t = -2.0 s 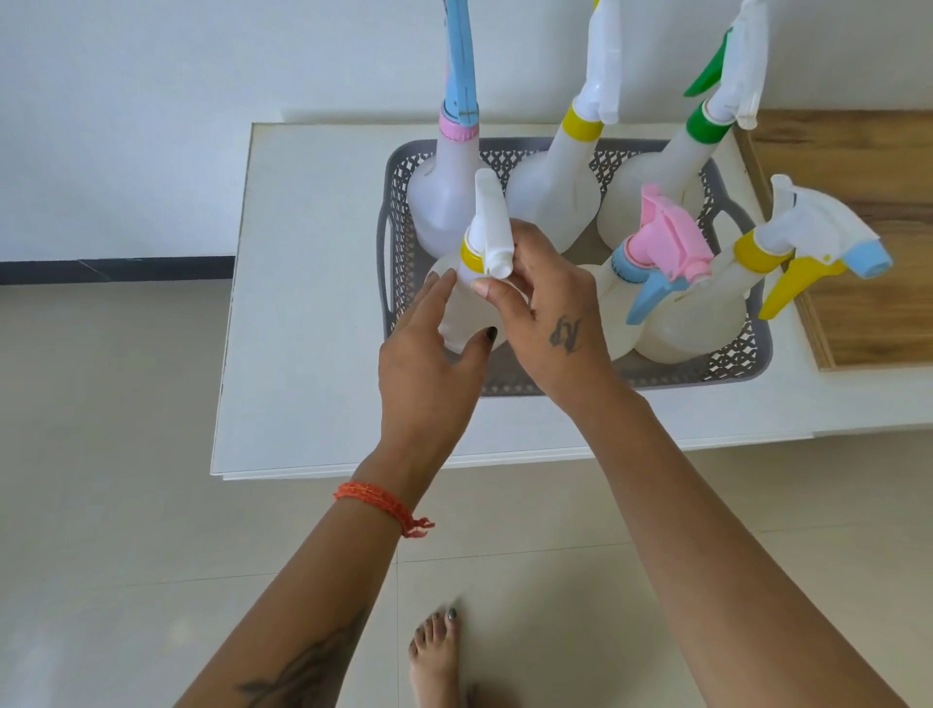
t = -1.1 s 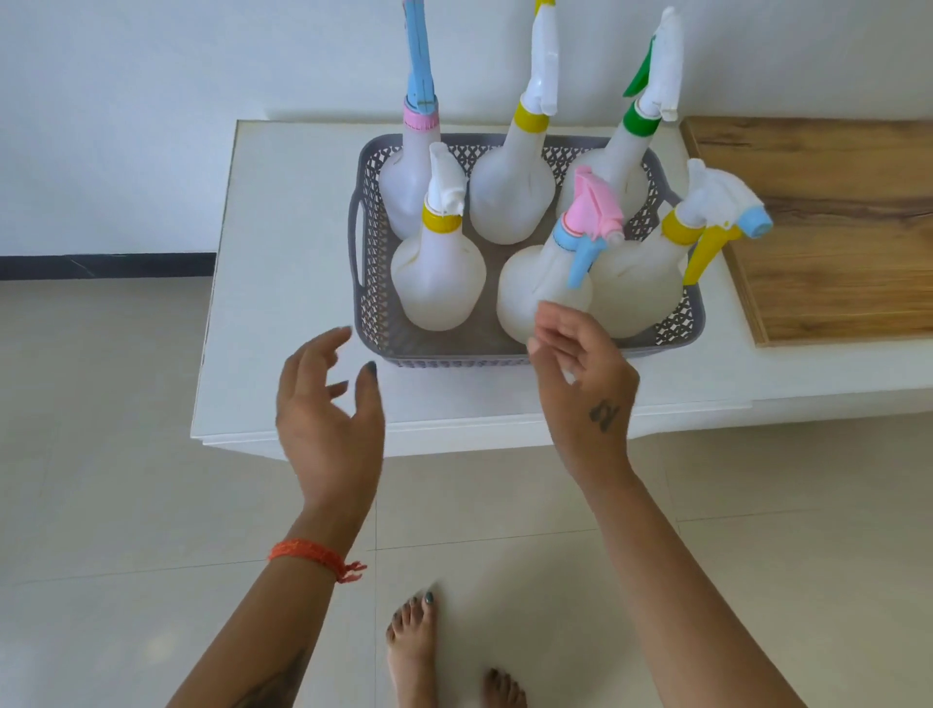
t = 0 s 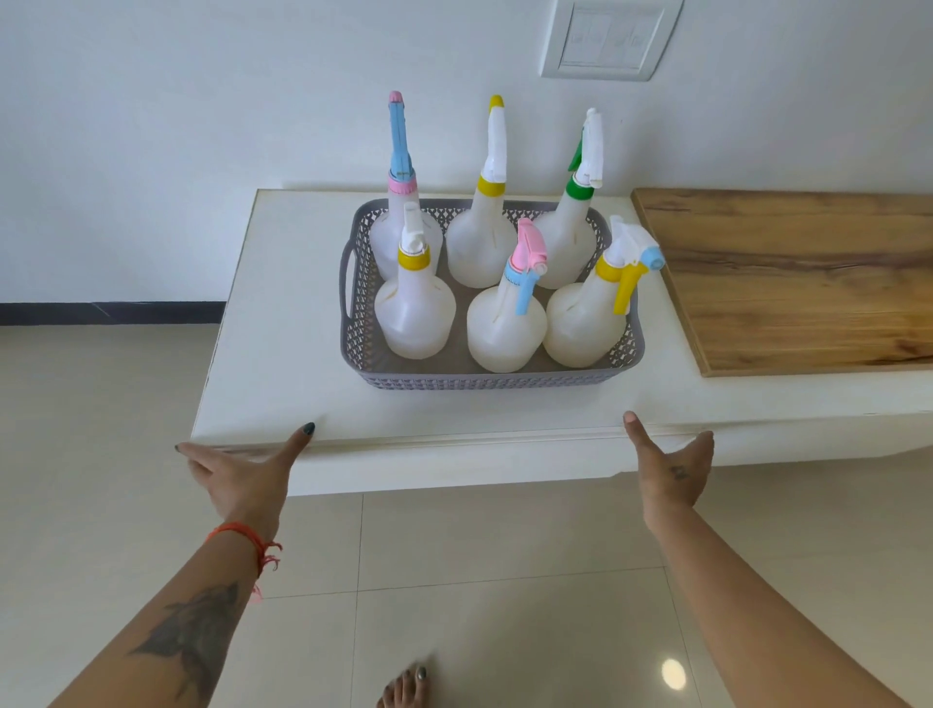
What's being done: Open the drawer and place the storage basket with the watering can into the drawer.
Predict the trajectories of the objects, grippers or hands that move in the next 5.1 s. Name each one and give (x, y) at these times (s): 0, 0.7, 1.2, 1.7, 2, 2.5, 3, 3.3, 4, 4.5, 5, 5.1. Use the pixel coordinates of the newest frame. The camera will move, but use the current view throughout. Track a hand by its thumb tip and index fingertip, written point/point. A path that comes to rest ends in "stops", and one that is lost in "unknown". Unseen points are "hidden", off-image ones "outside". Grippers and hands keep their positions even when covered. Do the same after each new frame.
white drawer: (459, 463) (456, 475) (458, 487) (464, 499) (469, 514) (470, 559) (472, 588) (472, 597) (473, 607) (473, 622) stops
left hand: (306, 421)/(182, 445) (302, 426)/(184, 467) (387, 464)/(374, 431) (460, 526)/(450, 494) (442, 570)/(451, 534) (434, 670)/(457, 624) outside outside outside outside (431, 516)/(405, 462) (412, 452)/(383, 404)
right hand: (630, 413)/(707, 431) (629, 417)/(718, 431) (569, 445)/(585, 418) (487, 521)/(488, 516) (489, 564)/(490, 558) (496, 664)/(498, 653) outside outside outside outside (533, 521)/(552, 476) (566, 460)/(587, 425)

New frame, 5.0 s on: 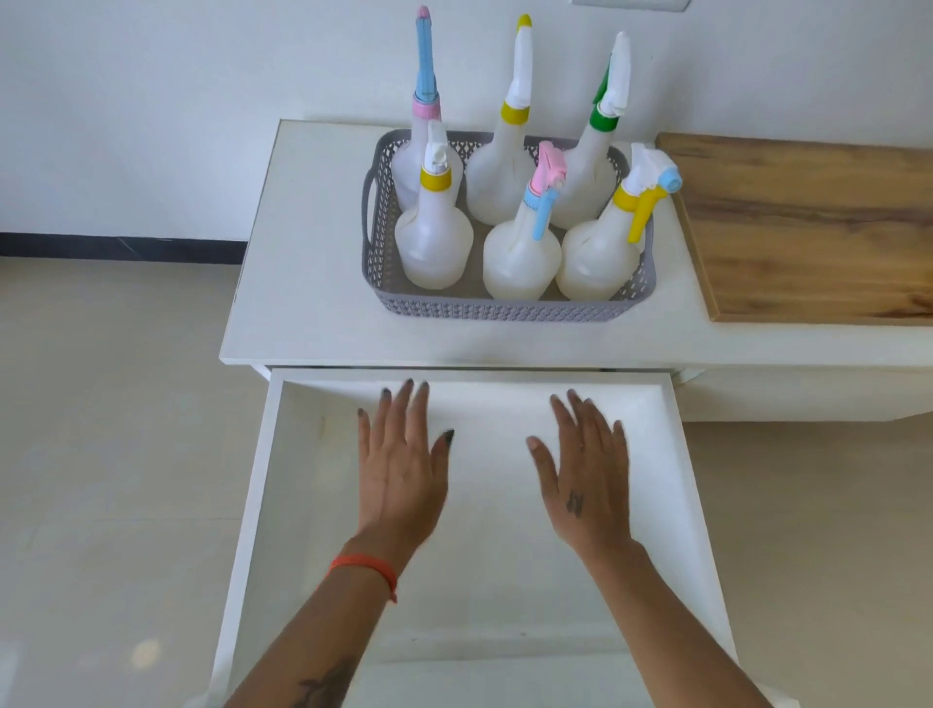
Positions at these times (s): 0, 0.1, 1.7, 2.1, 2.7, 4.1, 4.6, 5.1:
white spray bottle with yellow collar and white nozzle: (434, 228) (434, 228) (418, 275) (377, 370) (374, 553) (405, 530) stops
gray storage basket with spray bottles: (507, 232) (507, 232) (504, 271) (487, 362) (467, 537) (465, 505) stops
white drawer: (478, 540) (478, 540) (478, 540) (478, 540) (478, 540) (478, 540) (478, 540) (477, 512)
left hand: (442, 426)/(419, 378) (427, 367)/(400, 322) (343, 279)/(339, 213) (289, 363)/(274, 296) (303, 537)/(294, 510) (356, 539)/(322, 511) outside/(399, 687) outside
right hand: (537, 436)/(557, 401) (572, 383)/(594, 355) (649, 274)/(646, 267) (662, 404)/(654, 382) (616, 542)/(633, 489) (580, 525)/(594, 491) outside/(569, 668) outside/(535, 698)

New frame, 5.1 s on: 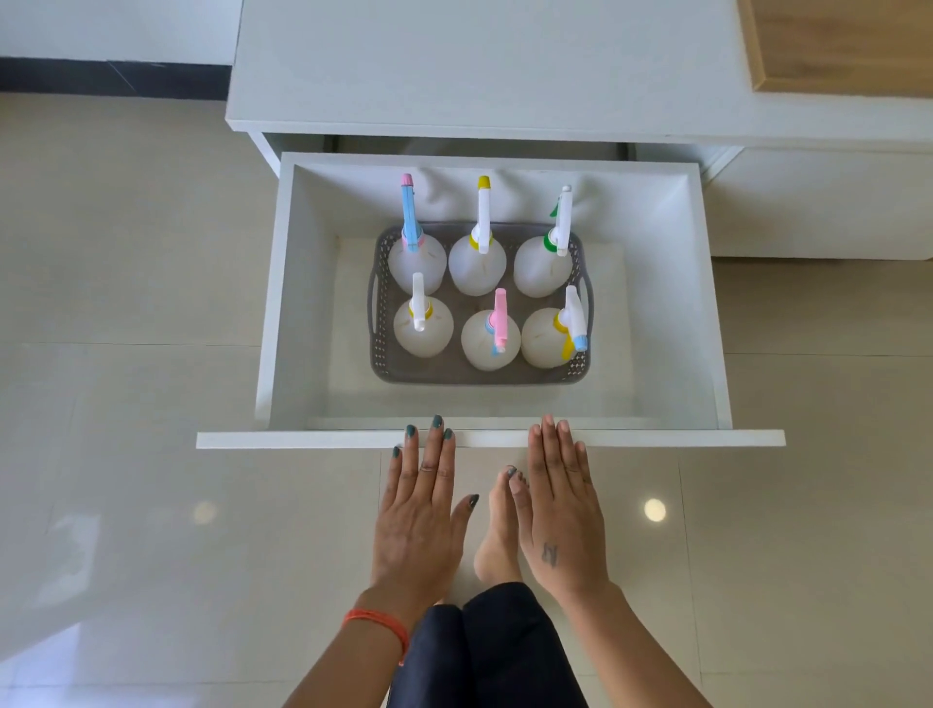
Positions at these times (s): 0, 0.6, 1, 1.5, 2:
white spray bottle with yellow collar and white nozzle: (423, 321) (425, 256) (425, 201) hidden hidden
gray storage basket with spray bottles: (480, 304) (480, 239) (481, 204) (478, 185) hidden
white drawer: (491, 299) (490, 250) (490, 227) (488, 217) (481, 201)
left hand: (470, 486)/(440, 425) (469, 381)/(438, 324) (472, 306)/(440, 243) (473, 234)/(443, 157) (478, 205)/(449, 137)
right hand: (520, 475)/(541, 423) (520, 374)/(536, 330) (515, 296)/(533, 250) (514, 214)/(533, 163) (505, 195)/(530, 147)

